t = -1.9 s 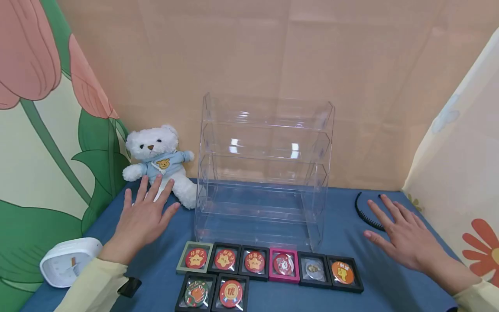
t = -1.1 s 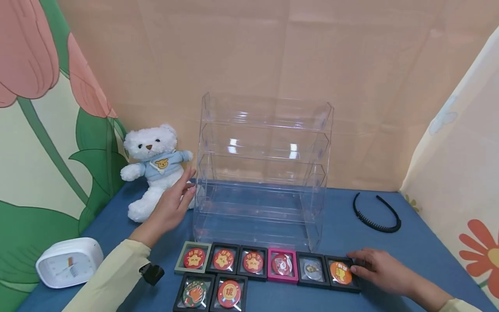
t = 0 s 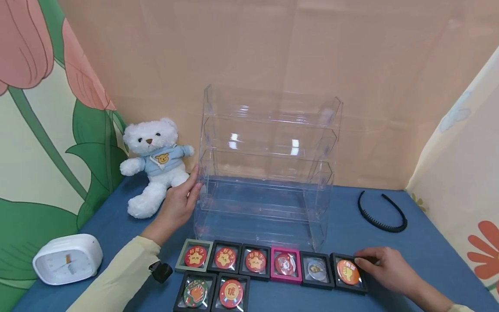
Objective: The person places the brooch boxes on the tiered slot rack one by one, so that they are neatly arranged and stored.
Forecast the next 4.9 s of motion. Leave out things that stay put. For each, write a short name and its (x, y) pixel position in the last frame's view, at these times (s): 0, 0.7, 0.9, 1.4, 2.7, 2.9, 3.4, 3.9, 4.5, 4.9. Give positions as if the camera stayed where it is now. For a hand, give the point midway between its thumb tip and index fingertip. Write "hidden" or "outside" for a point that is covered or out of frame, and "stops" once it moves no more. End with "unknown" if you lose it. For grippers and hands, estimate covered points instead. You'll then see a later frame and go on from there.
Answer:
black box with orange brooch: (349, 273) (356, 256) (350, 239) (294, 184) (235, 167) (233, 167) (228, 166) (219, 166) stops
right hand: (350, 261) (364, 243) (359, 225) (307, 179) (242, 165) (241, 164) (238, 163) (229, 162) (249, 176) (318, 237)

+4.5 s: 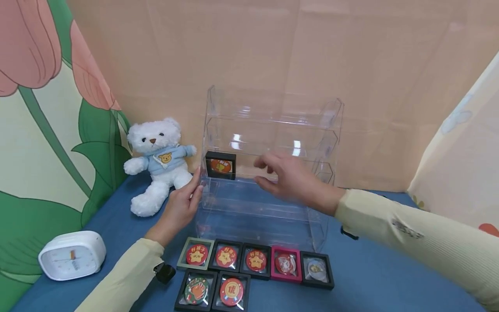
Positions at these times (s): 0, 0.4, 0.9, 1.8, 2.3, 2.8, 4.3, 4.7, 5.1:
black box with blue brooch: (317, 270) (317, 270) (317, 270) (318, 270) (318, 269) (320, 269) (324, 272) (330, 258) (329, 243)
right hand: (251, 175) (319, 237) (329, 261) (324, 267) (325, 268) (326, 269) (333, 264) (340, 252) (341, 237)

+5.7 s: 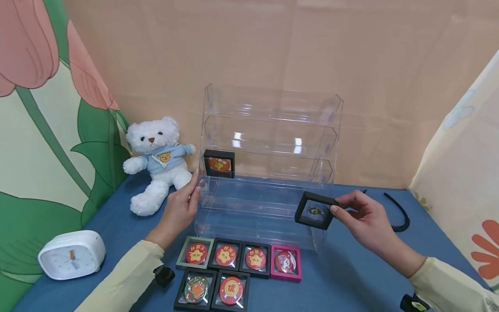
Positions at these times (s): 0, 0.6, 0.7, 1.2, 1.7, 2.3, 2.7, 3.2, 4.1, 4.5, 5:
black box with blue brooch: (315, 211) (291, 183) (289, 179) (283, 162) (273, 160) (266, 169) (262, 168) (257, 167) (252, 167) stops
right hand: (329, 206) (305, 180) (302, 176) (294, 160) (284, 158) (275, 166) (273, 166) (268, 166) (262, 165) stops

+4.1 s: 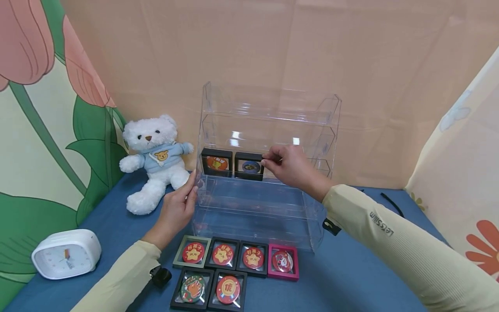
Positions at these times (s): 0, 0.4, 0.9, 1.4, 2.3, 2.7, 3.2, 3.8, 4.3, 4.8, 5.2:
pink brooch box: (283, 262) (283, 262) (283, 262) (283, 262) (283, 262) (283, 262) (283, 261) (283, 261) (291, 272) (293, 272) (294, 275)
right hand: (260, 164) (259, 164) (257, 162) (257, 162) (271, 196) (282, 246) (289, 261) (287, 259) (296, 266) (298, 269) (302, 267)

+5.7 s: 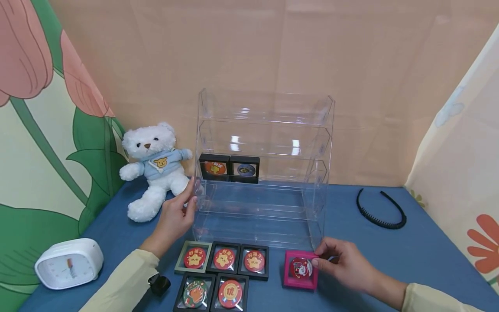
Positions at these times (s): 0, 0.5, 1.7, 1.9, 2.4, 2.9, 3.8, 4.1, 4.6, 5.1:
pink brooch box: (301, 270) (304, 246) (290, 187) (286, 180) (280, 168) (278, 165) (274, 171) stops
right hand: (309, 260) (313, 238) (302, 182) (298, 175) (291, 165) (288, 162) (282, 169) (281, 168) (282, 168) (278, 204)

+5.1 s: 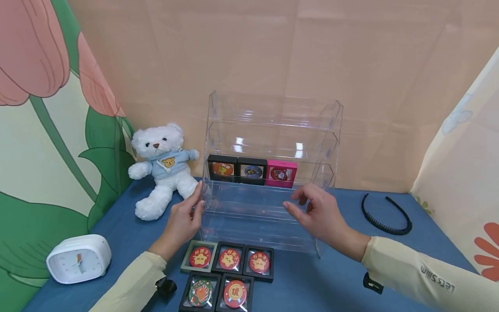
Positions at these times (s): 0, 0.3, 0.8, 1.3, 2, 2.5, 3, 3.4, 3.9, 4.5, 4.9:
black box with red star brooch: (259, 263) (259, 263) (259, 263) (259, 263) (269, 266) (276, 277) (278, 277) (282, 278) (294, 269) (319, 224) (324, 192)
right hand: (285, 205) (277, 243) (265, 264) (263, 263) (272, 266) (282, 269) (283, 271) (290, 268) (302, 258) (331, 217) (339, 186)

